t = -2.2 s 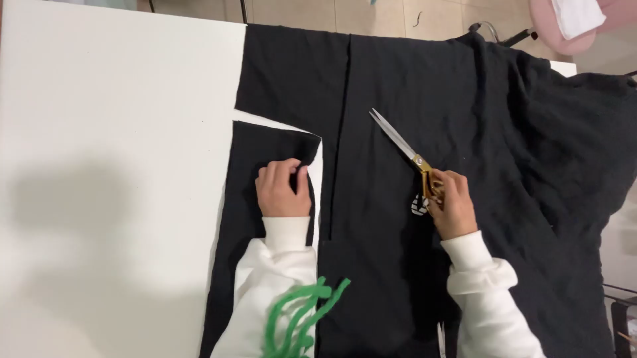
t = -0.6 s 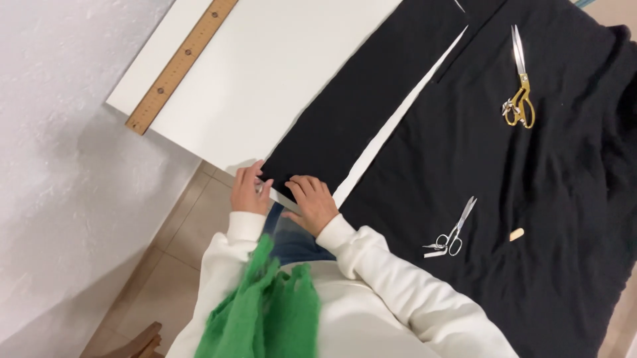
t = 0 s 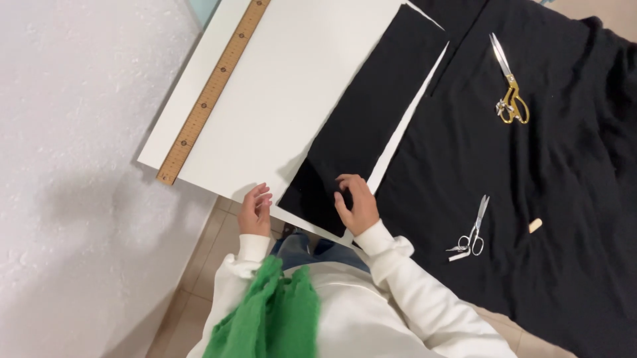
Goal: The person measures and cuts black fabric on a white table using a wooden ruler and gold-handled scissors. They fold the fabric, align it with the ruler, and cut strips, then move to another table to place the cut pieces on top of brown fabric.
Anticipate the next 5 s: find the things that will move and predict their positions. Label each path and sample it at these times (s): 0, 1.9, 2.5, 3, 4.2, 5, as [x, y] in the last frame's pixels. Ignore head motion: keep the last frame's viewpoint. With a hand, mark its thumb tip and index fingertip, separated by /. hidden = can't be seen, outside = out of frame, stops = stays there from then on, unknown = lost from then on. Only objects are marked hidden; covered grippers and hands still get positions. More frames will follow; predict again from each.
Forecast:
black fabric strip: hidden [325, 113] [311, 115] [307, 116] [307, 108] [307, 109]
black fabric strip: [363, 119] [445, 55] [427, 85] [424, 91] stops
left hand: [266, 201]/[263, 185] [255, 178]/[251, 164] [235, 174]/[225, 168] [226, 169]/[211, 165] [215, 152]/[209, 158] [216, 152]/[210, 157]
right hand: [338, 195]/[342, 188] [493, 167]/[487, 141] [466, 120]/[466, 111] [468, 127]/[468, 118] [462, 130]/[461, 122] [457, 130]/[456, 121]

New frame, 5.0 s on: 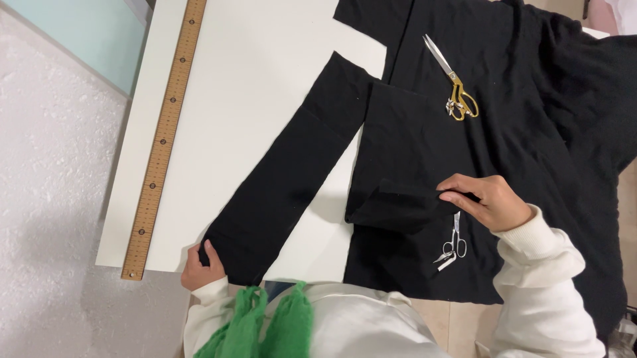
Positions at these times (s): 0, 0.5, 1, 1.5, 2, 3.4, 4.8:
right hand: [444, 202]/[440, 189] [444, 202]/[440, 191] [441, 203]/[437, 192] [439, 200]/[436, 190] [437, 202]/[433, 192] [433, 208]/[430, 198] [441, 163]/[443, 155]

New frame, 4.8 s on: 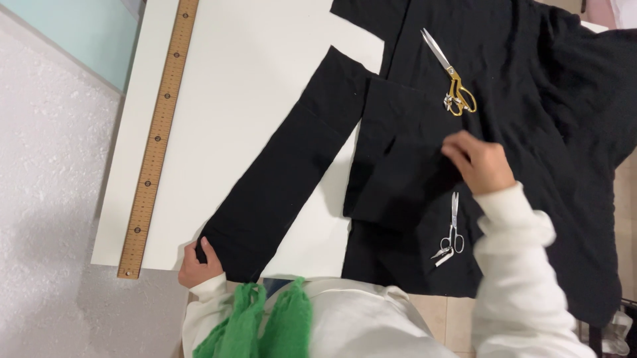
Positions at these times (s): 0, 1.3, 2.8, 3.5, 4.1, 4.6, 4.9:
black fabric strip: [286, 165] [210, 270] [142, 268] [194, 210] [207, 185] [206, 187] [203, 204]
black fabric strip: [396, 164] [409, 143] stops
left hand: [204, 239]/[199, 243] [143, 285]/[136, 275] [275, 243]/[259, 220] [178, 245]/[166, 221] [163, 239]/[154, 217] [175, 240]/[164, 219] [180, 260]/[167, 241]
right hand: [438, 159]/[440, 151] [309, 172]/[313, 149] [297, 157]/[286, 114] [331, 121]/[335, 104] [347, 120]/[347, 108] [345, 120]/[347, 109] [351, 121]/[356, 107]

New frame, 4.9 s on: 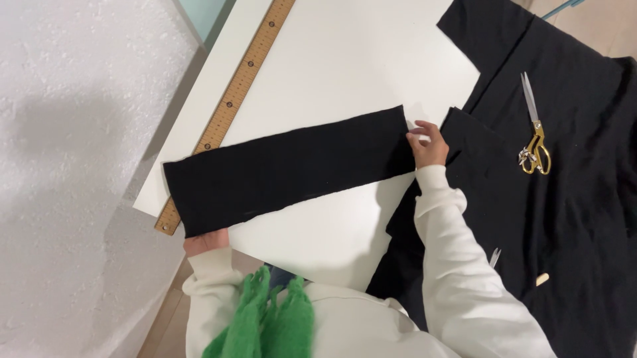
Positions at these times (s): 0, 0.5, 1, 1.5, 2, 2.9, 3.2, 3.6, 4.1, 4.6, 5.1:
black fabric strip: [291, 169] [268, 206] [283, 200] [295, 160] [291, 96] stops
long wooden ruler: [248, 68] [248, 68] [248, 68] [248, 68] [244, 78] [233, 143] [230, 144] stops
left hand: [212, 224]/[204, 202] [246, 212]/[238, 190] [274, 244]/[260, 220] [282, 216]/[263, 191] [196, 195]/[190, 177] [202, 220]/[195, 203] [199, 221]/[192, 203] [209, 222]/[199, 203] [284, 196]/[278, 172] [279, 188]/[268, 165] [274, 184]/[265, 164]
right hand: [409, 136]/[418, 124] [347, 185]/[348, 158] [341, 144]/[331, 120] [322, 118]/[323, 87] [290, 154]/[295, 122] [296, 117]/[306, 84] [298, 106]/[308, 73] [295, 105]/[305, 72] [314, 136]/[322, 110] [311, 147]/[317, 121] [322, 142]/[323, 121]

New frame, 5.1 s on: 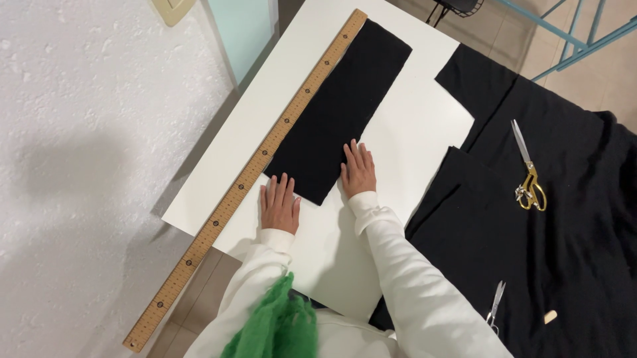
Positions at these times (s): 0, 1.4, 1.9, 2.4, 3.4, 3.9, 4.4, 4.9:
right hand: [343, 163]/[346, 144] [343, 161]/[345, 141] [343, 160]/[345, 141] [343, 161]/[345, 142] [342, 161]/[343, 142] [341, 161]/[343, 142] [346, 172]/[351, 151] [461, 197]/[483, 178]

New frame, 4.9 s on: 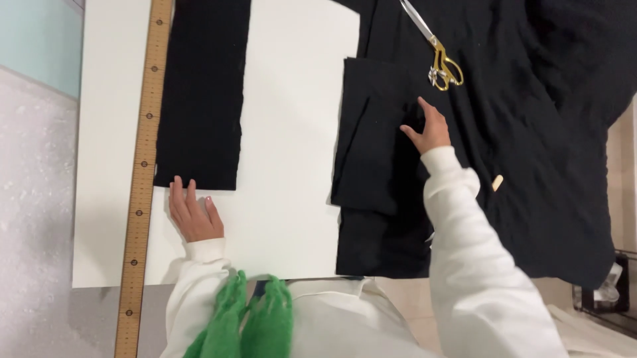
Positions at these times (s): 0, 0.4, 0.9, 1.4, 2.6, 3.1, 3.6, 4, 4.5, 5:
black fabric strip: [373, 139] [373, 139] [385, 189] [375, 230] [242, 139] [234, 128] [225, 122] [239, 124] [231, 118] [226, 117]
left hand: [208, 199]/[193, 182] [251, 224]/[243, 206] [336, 269]/[352, 267] [366, 332]/[367, 305] [199, 286]/[199, 270] [219, 266]/[217, 257] [207, 273]/[205, 260] [212, 269]/[204, 258] [205, 270]/[196, 267] [232, 249]/[194, 237]
right hand: [402, 129]/[419, 101] [422, 167]/[425, 154] [376, 316]/[375, 305] [422, 247]/[409, 266] outside outside outside outside outside outside

